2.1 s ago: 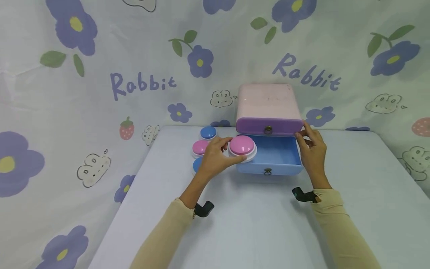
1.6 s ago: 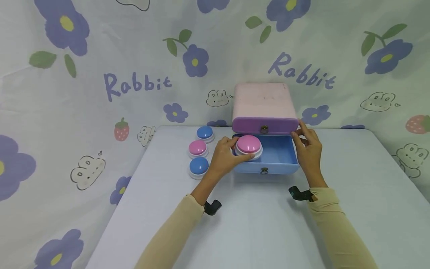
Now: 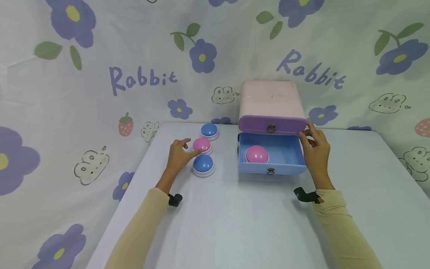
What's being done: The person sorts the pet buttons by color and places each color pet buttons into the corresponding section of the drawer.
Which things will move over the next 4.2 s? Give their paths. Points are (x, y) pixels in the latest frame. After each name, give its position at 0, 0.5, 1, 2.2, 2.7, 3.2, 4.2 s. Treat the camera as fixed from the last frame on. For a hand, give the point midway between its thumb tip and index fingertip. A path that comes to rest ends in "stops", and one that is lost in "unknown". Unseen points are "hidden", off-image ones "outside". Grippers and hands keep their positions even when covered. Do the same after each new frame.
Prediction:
pink pet button: (202, 146) (201, 145) (202, 144) (208, 136) (233, 138) (273, 146) (304, 150)
left hand: (187, 145) (190, 146) (191, 147) (196, 139) (216, 139) (251, 146) (265, 153)

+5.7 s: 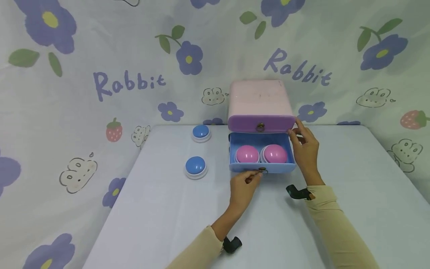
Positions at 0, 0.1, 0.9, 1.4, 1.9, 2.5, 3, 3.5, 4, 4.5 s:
light blue drawer: (262, 167) (263, 167) (261, 156) (260, 147) (259, 140) stops
left hand: (255, 175) (255, 175) (253, 163) (252, 153) (250, 145) (249, 146) (248, 153) (247, 156) stops

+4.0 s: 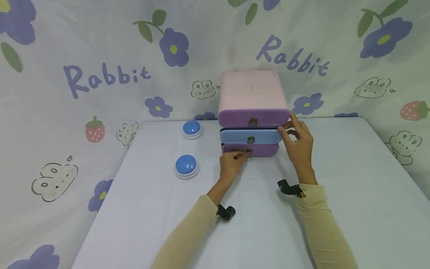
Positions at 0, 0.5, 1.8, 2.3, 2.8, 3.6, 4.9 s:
blue pet button: (186, 165) (186, 165) (186, 165) (186, 165) (186, 165) (185, 166) (232, 159)
purple drawer: (251, 149) (251, 149) (251, 166) (252, 174) stops
left hand: (239, 156) (240, 156) (240, 178) (241, 187) (235, 191) (174, 168) (221, 160)

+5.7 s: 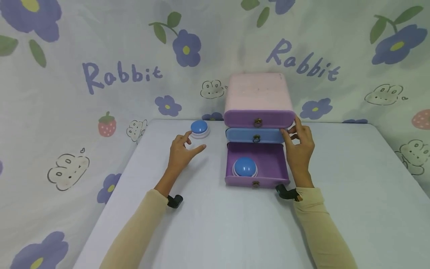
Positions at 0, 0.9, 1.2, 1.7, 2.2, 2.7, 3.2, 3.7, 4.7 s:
blue pet button: (200, 129) (199, 127) (199, 127) (198, 128) (197, 129) (205, 135) (224, 147) (254, 155) (279, 157)
left hand: (190, 139) (190, 129) (191, 130) (187, 130) (187, 132) (194, 139) (212, 149) (241, 157) (258, 162)

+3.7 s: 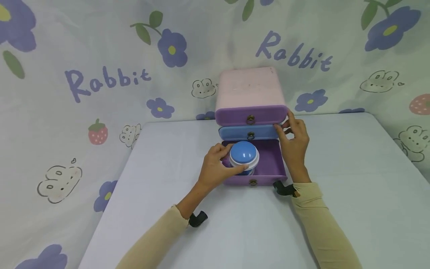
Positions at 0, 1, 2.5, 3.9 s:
blue pet button: (244, 155) (268, 156) (268, 156) hidden
purple drawer: (255, 178) (255, 178) (253, 166) (251, 148)
left hand: (234, 157) (252, 160) (244, 172) (242, 153)

